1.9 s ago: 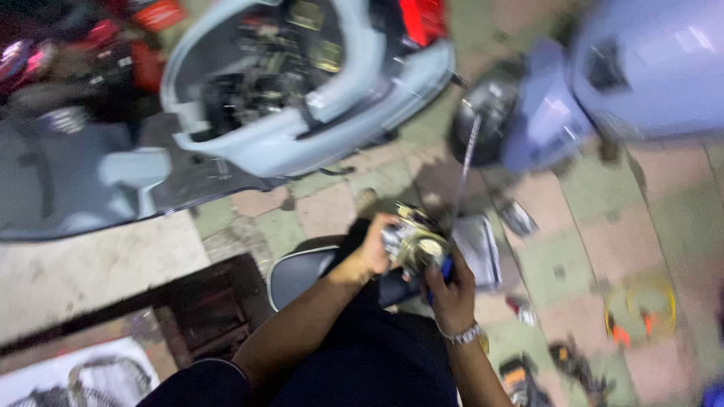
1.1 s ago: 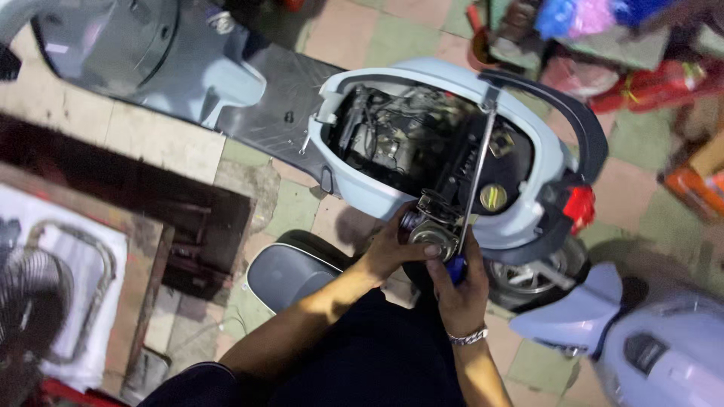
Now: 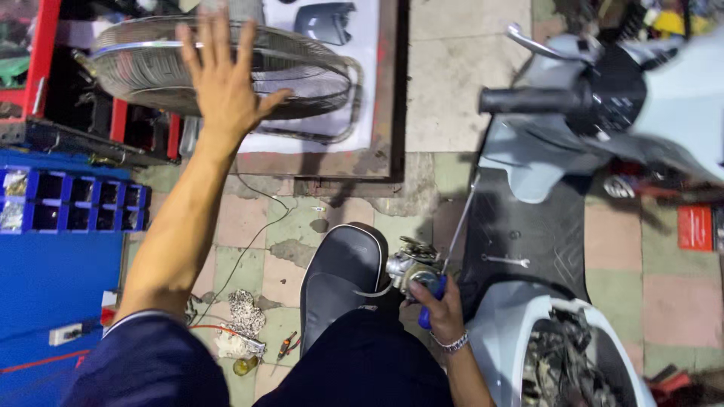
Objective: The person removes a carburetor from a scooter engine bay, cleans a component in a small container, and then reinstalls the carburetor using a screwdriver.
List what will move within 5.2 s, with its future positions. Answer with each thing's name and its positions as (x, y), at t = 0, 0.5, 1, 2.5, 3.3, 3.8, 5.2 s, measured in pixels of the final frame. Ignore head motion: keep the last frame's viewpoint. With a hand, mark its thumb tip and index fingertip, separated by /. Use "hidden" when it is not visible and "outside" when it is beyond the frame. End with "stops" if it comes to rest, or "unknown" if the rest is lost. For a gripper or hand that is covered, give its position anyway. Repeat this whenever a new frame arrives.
metal carburetor: (414, 269) (386, 266) (526, 292) (590, 271) (684, 338) (706, 355) (703, 365)
long blue-handled screwdriver: (450, 251) (414, 240) (567, 294) (653, 284) hidden hidden hidden
wire-cage electric fan: (221, 68) (245, 91) (547, 217) stops
black cylindrical choke valve: hidden hidden hidden hidden hidden outside (698, 403)
left hand: (276, 92)/(240, 20) (319, 52)/(269, 6) (511, 272)/(514, 260) (598, 244)/(607, 266) (706, 311)/(708, 326) (717, 330)/(723, 352) (720, 354)/outside
right hand: (414, 285)/(417, 268) (385, 279)/(393, 261) (519, 300)/(530, 287) (551, 303)/(542, 300) (587, 344)/(594, 349) outside (687, 399)/(704, 404)

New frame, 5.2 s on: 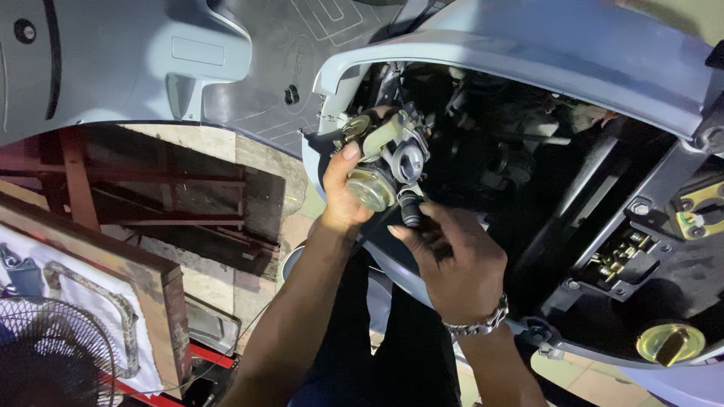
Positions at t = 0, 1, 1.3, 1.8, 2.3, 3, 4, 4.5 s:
metal carburetor: (382, 161) (402, 142) (398, 135) (409, 121) (463, 140) (489, 173) (575, 209) (612, 229)
black cylindrical choke valve: (412, 211) (412, 204) (397, 207) (390, 218) (438, 221) (457, 210) (451, 210) (458, 211)
left hand: (350, 148)/(391, 114) (351, 158)/(386, 117) (326, 157)/(368, 113) (315, 171)/(353, 118) (343, 157)/(395, 130) (405, 183)/(415, 162) (406, 192)/(416, 153) (410, 146)/(408, 127)
right hand: (395, 230)/(421, 201) (399, 210)/(422, 203) (387, 224)/(405, 206) (412, 215)/(377, 239) (454, 220)/(426, 236) (456, 221)/(456, 233) (455, 210)/(441, 230) (454, 223)/(454, 256)

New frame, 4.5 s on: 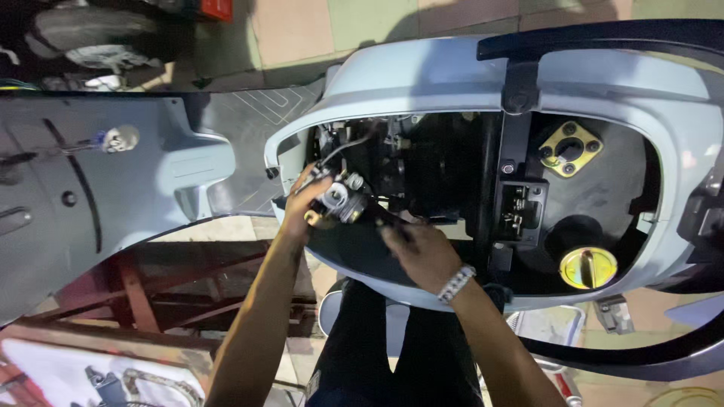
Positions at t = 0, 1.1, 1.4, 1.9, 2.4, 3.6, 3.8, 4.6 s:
metal carburetor: (338, 198) (417, 209) (468, 221) (468, 221) hidden hidden hidden hidden
left hand: (326, 181)/(333, 166) (372, 179)/(372, 156) (410, 183)/(409, 186) (388, 133)/(396, 128) (519, 306)/(522, 298) (451, 287)/(459, 277) (448, 289)/(455, 277) (469, 318)/(470, 315)
right hand: (383, 230)/(399, 258) (414, 182)/(415, 184) (405, 181)/(410, 178) (441, 235)/(454, 215) (537, 393)/(542, 387) (460, 305)/(456, 301) (459, 303)/(454, 299) (471, 325)/(470, 320)

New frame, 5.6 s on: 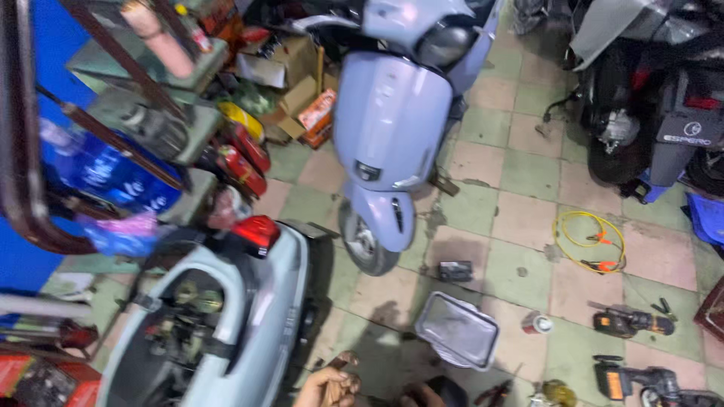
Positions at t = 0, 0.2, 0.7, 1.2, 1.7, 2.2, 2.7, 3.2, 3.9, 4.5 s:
left hand: (343, 375)/(352, 361) (316, 373)/(321, 357) (208, 373)/(218, 359) (188, 387)/(196, 372) (198, 377)/(206, 364) (200, 385)/(207, 374) (201, 386)/(208, 377) (202, 383)/(209, 374) (211, 375)/(217, 369) (215, 372)/(221, 365)
right hand: (399, 389)/(402, 379) (373, 374)/(374, 362) (267, 353)/(265, 347) (235, 368)/(232, 363) (242, 365)/(239, 361) (239, 369)/(237, 365) (241, 370)/(239, 366) (242, 371)/(241, 365) (248, 363)/(246, 358) (251, 362)/(249, 358)

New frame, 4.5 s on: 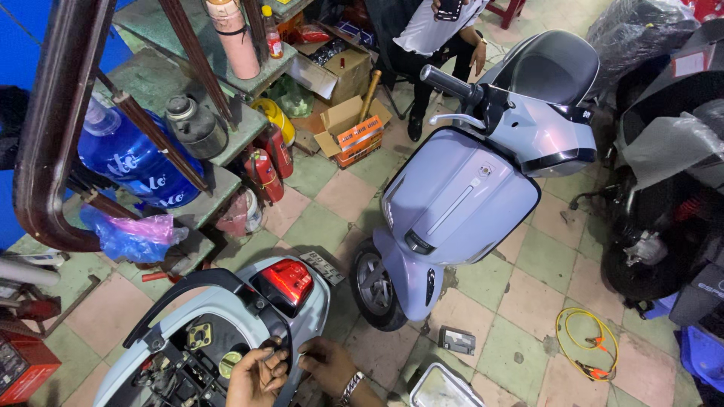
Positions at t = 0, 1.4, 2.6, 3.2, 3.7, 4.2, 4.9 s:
left hand: (267, 351)/(274, 346) (258, 349)/(267, 344) (259, 341)/(266, 340) (261, 341)/(269, 338) (259, 343)/(265, 345) (258, 342)/(265, 342) (231, 361)/(243, 353)
right hand: (302, 361)/(300, 354) (290, 359)/(290, 352) (290, 352)/(289, 344) (290, 352)/(290, 344) (289, 354)/(287, 345) (288, 352)/(286, 344) (263, 369)/(262, 362)

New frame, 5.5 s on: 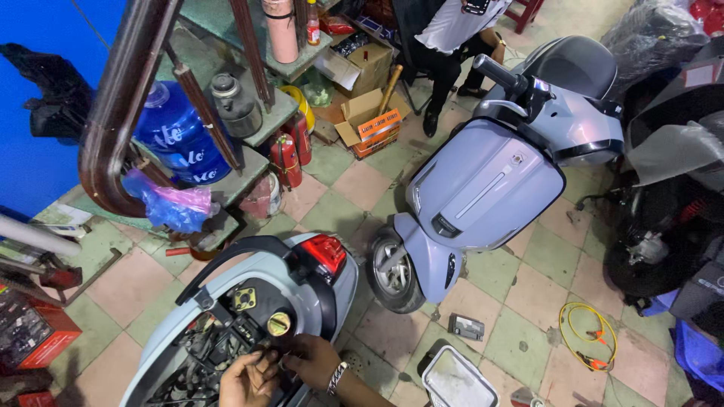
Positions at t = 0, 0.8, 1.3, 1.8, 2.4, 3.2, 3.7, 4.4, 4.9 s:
left hand: (253, 354)/(263, 349) (260, 399)/(271, 395) (262, 406)/(273, 401) outside outside outside outside outside outside
right hand: (287, 360)/(285, 352) outside/(296, 406) outside outside outside outside outside outside outside

